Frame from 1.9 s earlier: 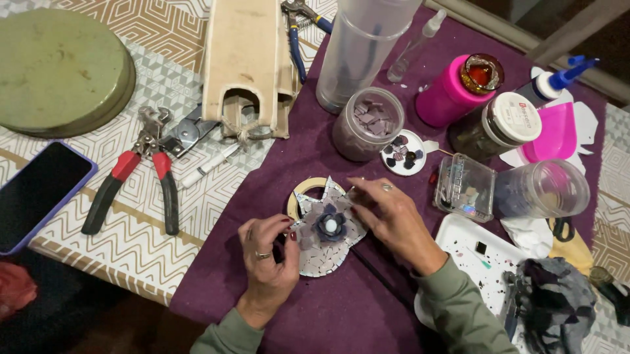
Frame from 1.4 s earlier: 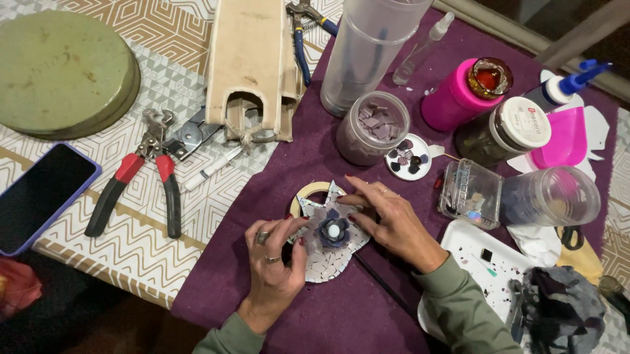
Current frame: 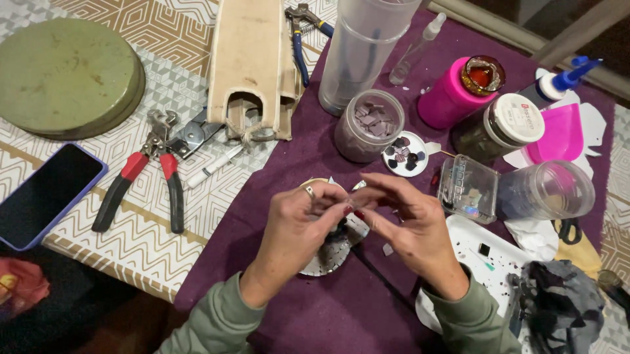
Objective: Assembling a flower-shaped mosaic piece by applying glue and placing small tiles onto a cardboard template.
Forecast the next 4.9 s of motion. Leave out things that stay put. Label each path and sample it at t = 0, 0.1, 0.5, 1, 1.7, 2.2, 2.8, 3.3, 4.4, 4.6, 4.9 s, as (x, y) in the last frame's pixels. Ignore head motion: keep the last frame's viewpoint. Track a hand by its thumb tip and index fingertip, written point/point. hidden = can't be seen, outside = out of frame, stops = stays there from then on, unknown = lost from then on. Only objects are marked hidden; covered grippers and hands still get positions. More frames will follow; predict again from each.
small lilac petal tile: (350, 205) (360, 197) (367, 203) (357, 210) (353, 213) stops
left hand: (347, 206)/(349, 198) (353, 195)/(356, 185) (363, 199)/(368, 195) (342, 183)/(356, 163) (324, 200)/(357, 175) (324, 202)/(358, 178) (324, 202)/(356, 181) (325, 202)/(355, 184) (326, 204)/(357, 184) (327, 204)/(356, 186) (327, 205)/(354, 192)
right hand: (359, 216)/(359, 177) (368, 205)/(372, 175) (379, 206)/(373, 199) (367, 214)/(365, 207) (362, 214)/(361, 210) (363, 213)/(361, 210) (362, 215)/(360, 210) (360, 215)/(359, 211) (361, 219)/(359, 209) (364, 218)/(360, 208) (363, 219)/(360, 202)

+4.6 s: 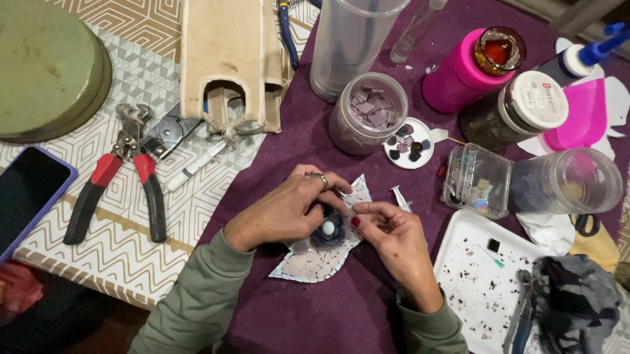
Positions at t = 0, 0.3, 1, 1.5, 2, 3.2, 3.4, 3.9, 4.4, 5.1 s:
small clear glue syringe with white plunger: (403, 203) (403, 203) (403, 203) (403, 203) (403, 203) (416, 203) (409, 185) (387, 182) (380, 182) (394, 190)
left hand: (316, 212)/(348, 191) (317, 212)/(347, 197) (316, 211)/(344, 198) (311, 207)/(342, 191) (301, 198)/(334, 181) (278, 162)/(295, 152) (274, 163)/(291, 151) (284, 161)/(299, 147) (288, 176)/(308, 152) (302, 230)/(315, 183)
right hand: (360, 221)/(355, 209) (358, 223)/(355, 203) (355, 224)/(356, 202) (366, 217)/(359, 201) (369, 219)/(361, 199) (411, 215)/(427, 180) (419, 193)/(424, 155) (449, 146)/(413, 178) (416, 149)/(402, 173) (443, 157)/(417, 192)

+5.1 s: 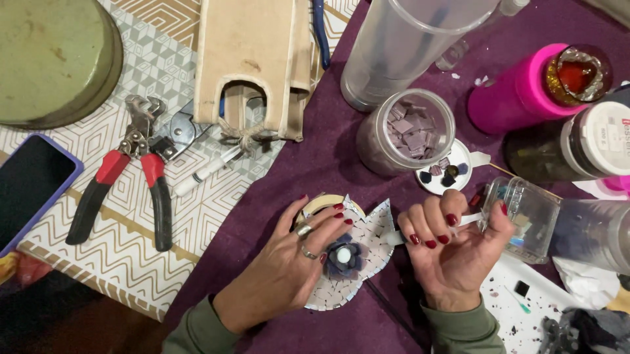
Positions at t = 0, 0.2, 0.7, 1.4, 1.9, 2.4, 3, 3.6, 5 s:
small clear glue syringe with white plunger: (433, 228) (434, 227) (419, 222) (405, 222) (410, 218) (408, 219) (418, 221) (429, 224) (429, 224)
left hand: (320, 259)/(341, 214) (320, 261)/(330, 215) (320, 269)/(334, 224) (319, 266)/(336, 226) (319, 265)/(334, 221) (319, 262)/(332, 220) (311, 240)/(335, 191) (337, 230)/(385, 196) (346, 228)/(390, 203)
right hand: (501, 200)/(460, 233) (499, 197)/(463, 233) (472, 191)/(443, 217) (446, 191)/(423, 210) (443, 190)/(420, 204) (442, 191)/(420, 202) (434, 223)/(424, 233) (430, 214)/(437, 204) (424, 234)/(438, 219)

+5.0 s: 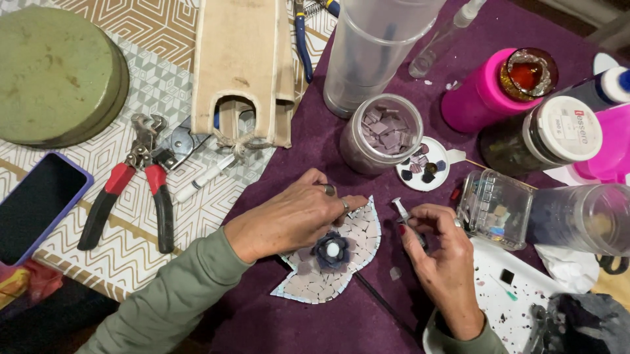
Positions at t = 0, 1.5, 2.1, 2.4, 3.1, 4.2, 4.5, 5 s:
small lilac petal tile: hidden (359, 213) (372, 212) (372, 212) (353, 229) stops
left hand: (329, 225)/(367, 199) (356, 204)/(353, 180) (364, 258)/(338, 178) (356, 291)/(323, 236) (349, 282)/(315, 232) stops
right hand: (404, 228)/(415, 213) (369, 222)/(374, 203) (377, 217)/(372, 206) (382, 214)/(377, 204) (363, 231)/(358, 226) (362, 230)/(356, 225) (362, 230)/(356, 225) (359, 236)/(355, 228)

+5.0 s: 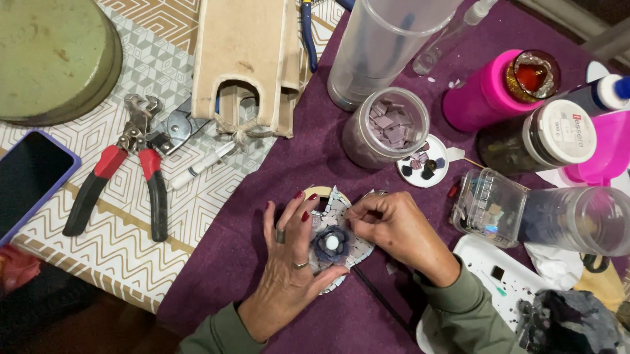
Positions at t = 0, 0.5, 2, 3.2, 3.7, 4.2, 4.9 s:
left hand: (345, 273)/(311, 218) (345, 274)/(310, 219) (349, 270)/(322, 209) (349, 273)/(331, 215) (349, 273)/(330, 214) (350, 274)/(327, 213) (334, 266)/(316, 211)
right hand: (355, 227)/(351, 219) (353, 227)/(344, 220) (354, 280)/(384, 233) (351, 278)/(379, 237) (349, 278)/(380, 238) (351, 279)/(382, 236) (343, 278)/(346, 265)

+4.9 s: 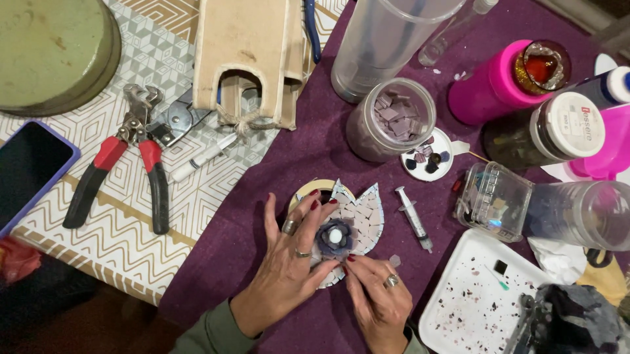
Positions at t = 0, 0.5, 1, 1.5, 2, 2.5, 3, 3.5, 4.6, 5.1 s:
left hand: (338, 261)/(321, 205) (339, 261)/(320, 209) (339, 261)/(321, 211) (338, 261)/(321, 211) (339, 260)/(323, 213) (342, 261)/(322, 214) (341, 261)/(322, 220) (341, 264)/(325, 221) (336, 259)/(327, 228) (337, 259)/(328, 229)
right hand: (347, 272)/(350, 260) (347, 267)/(353, 256) (354, 264)/(365, 255) (353, 260)/(363, 240) (355, 259)/(364, 243) (351, 260)/(363, 240) (350, 260)/(361, 240) (349, 260)/(364, 239) (344, 264)/(348, 255) (345, 262)/(349, 254)

